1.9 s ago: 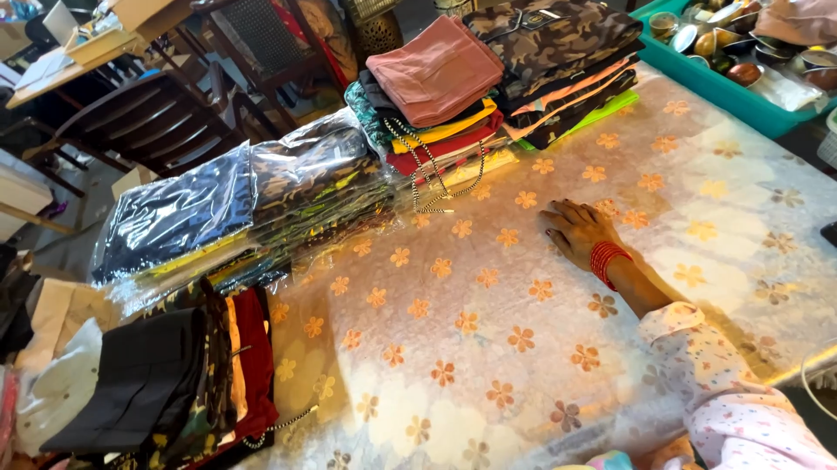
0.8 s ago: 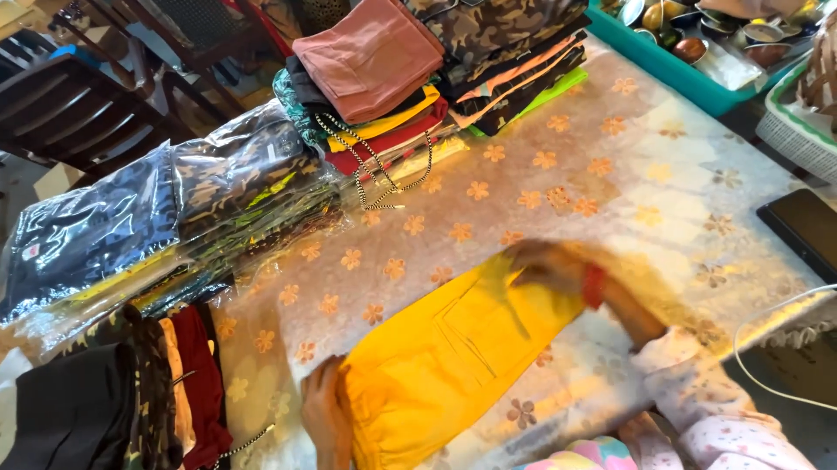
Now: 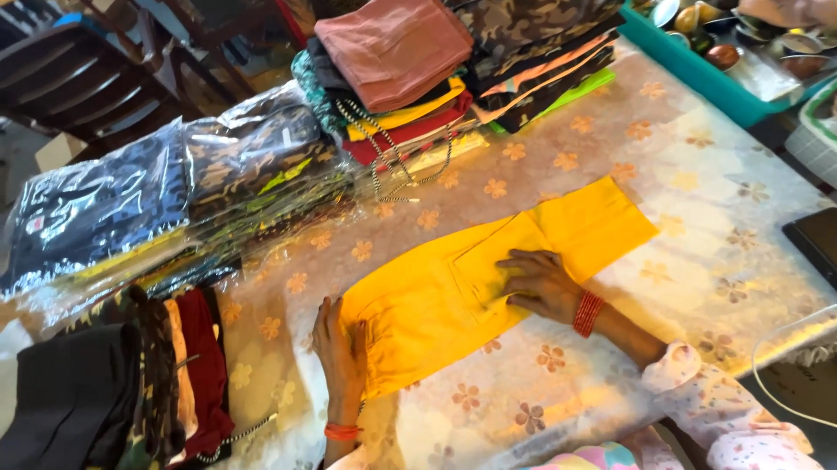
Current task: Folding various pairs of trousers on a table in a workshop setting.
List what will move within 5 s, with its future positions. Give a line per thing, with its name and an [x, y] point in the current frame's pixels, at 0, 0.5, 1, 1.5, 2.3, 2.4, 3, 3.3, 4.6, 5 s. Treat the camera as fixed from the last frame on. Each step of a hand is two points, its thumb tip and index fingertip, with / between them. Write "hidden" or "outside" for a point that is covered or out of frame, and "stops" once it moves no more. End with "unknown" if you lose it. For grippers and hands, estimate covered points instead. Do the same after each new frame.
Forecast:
yellow cargo trousers: [477, 285] [443, 277] [445, 282] [440, 304] [467, 298] [463, 289] [450, 308] [453, 316] [463, 328] [506, 321]
left hand: [361, 323]/[340, 303] [466, 378]/[461, 347] [391, 383]/[346, 356] [371, 428]/[356, 400] [502, 327]/[469, 282] [493, 327]/[472, 289] [380, 381]/[344, 372] [356, 379]/[327, 377] [258, 311]/[251, 323] [476, 297]/[482, 263]
right hand: [513, 308]/[508, 292] [430, 163]/[423, 115] [600, 217]/[628, 196] [603, 227]/[624, 195] [591, 216]/[603, 183] [611, 201]/[630, 169] [596, 231]/[615, 217] [608, 236]/[623, 217] [639, 209]/[644, 194] [634, 244]/[582, 236]

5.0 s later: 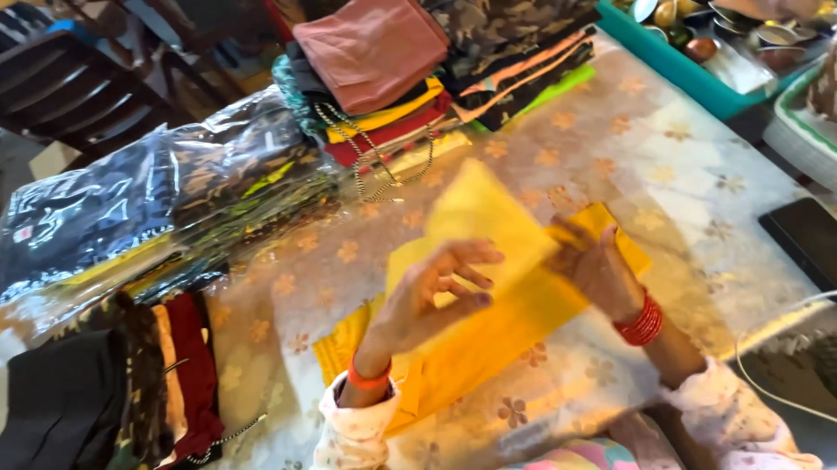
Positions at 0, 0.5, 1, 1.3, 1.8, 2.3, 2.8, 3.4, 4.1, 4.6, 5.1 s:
yellow cargo trousers: [484, 307] [468, 314] [470, 306] [468, 307] [464, 301] [468, 304] [470, 312] [425, 263] [448, 287] [454, 299] [454, 299]
left hand: [450, 282]/[455, 249] [357, 409]/[333, 393] [362, 403]/[337, 386] [363, 409]/[336, 391] [436, 332]/[415, 294] [383, 336]/[364, 318] [347, 343]/[332, 324] [295, 321]/[292, 305] [341, 404]/[329, 393] [384, 308]/[371, 281] [374, 326]/[345, 302]
right hand: [610, 229]/[561, 223] [575, 310]/[574, 266] [594, 226]/[606, 197] [592, 228]/[601, 195] [454, 333]/[441, 289] [580, 212]/[594, 177] [579, 227]/[569, 203] [595, 153]/[598, 141] [611, 233]/[608, 224] [493, 286]/[476, 251] [569, 220]/[573, 183]

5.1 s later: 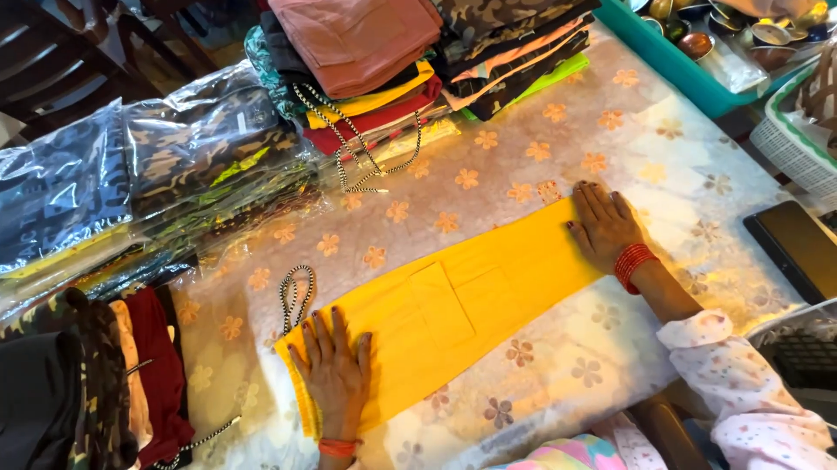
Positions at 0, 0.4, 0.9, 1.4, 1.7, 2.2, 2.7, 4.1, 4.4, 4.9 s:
yellow cargo trousers: [451, 307] [451, 307] [451, 307] [451, 307] [456, 315] [460, 311] [428, 216] [465, 307] [457, 310] [456, 307]
left hand: [366, 336]/[335, 310] [453, 339]/[416, 299] [389, 447]/[380, 425] [345, 315]/[340, 290] [326, 330]/[321, 318] [315, 352]/[300, 345] [273, 320]/[256, 306] [408, 360]/[392, 328] [396, 393]/[386, 385] [382, 398]/[379, 394]
right hand: [572, 227]/[578, 188] [469, 313]/[461, 278] [580, 230]/[597, 192] [556, 220]/[544, 198] [562, 229]/[548, 204] [576, 225]/[567, 200] [610, 141]/[608, 130] [595, 233]/[609, 196] [636, 236]/[649, 215] [622, 238]/[637, 239]

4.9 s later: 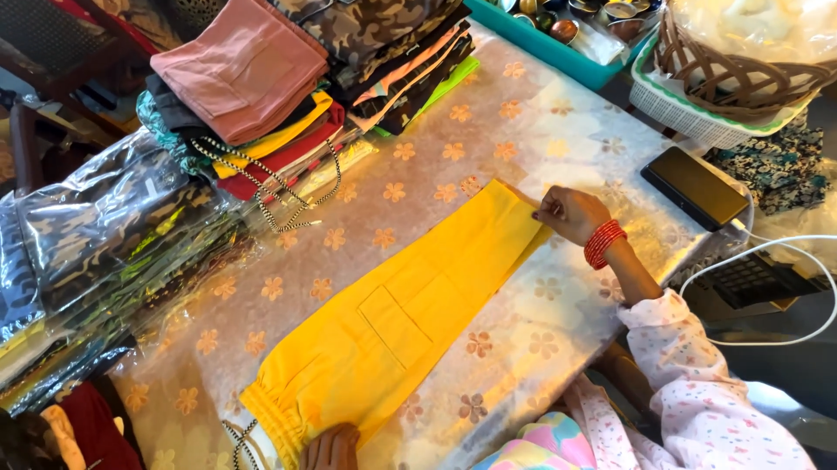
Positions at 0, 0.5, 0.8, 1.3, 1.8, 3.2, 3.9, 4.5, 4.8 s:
yellow cargo trousers: [403, 320] [403, 320] [401, 320] [404, 324] [404, 324] [400, 331] [390, 334] [383, 305] [393, 327]
left hand: [355, 432]/[351, 430] [354, 430]/[348, 428] [359, 437]/[350, 431] [369, 345]/[348, 310] [343, 322]/[309, 300] [275, 385]/[260, 369] [258, 397]/[239, 378] [288, 448]/[272, 432] outside/[290, 453]
right hand: [536, 216]/[550, 214] [542, 226]/[553, 221] [540, 228]/[550, 220] [454, 289]/[445, 245] [449, 242]/[454, 202] [491, 213]/[484, 187] [493, 202]/[493, 188] [521, 202]/[512, 196] [543, 227]/[527, 226]

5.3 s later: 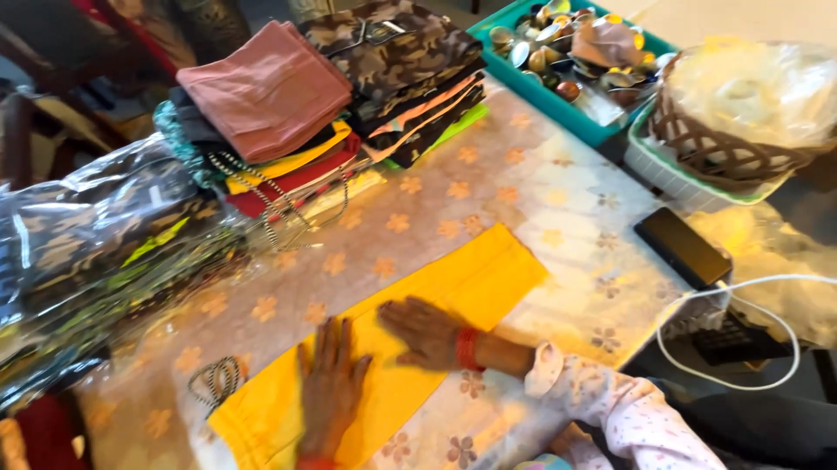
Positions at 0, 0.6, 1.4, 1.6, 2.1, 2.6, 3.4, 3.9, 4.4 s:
yellow cargo trousers: [386, 352] [386, 352] [386, 352] [384, 357] [389, 356] [351, 284] [390, 350] stops
left hand: [361, 358]/[338, 323] [300, 397]/[254, 373] [261, 402]/[245, 382] [267, 391]/[256, 366] [248, 423]/[232, 401] [209, 416]/[193, 407] [290, 379]/[273, 356] [320, 392]/[288, 365] [378, 356]/[343, 325]
right hand: [400, 357]/[386, 308] [479, 251]/[488, 213] [484, 236]/[485, 206] [483, 249]/[469, 224] [491, 249]/[487, 236] [501, 188]/[504, 178] [474, 271]/[457, 247] [487, 256]/[488, 220] [416, 333]/[410, 286]

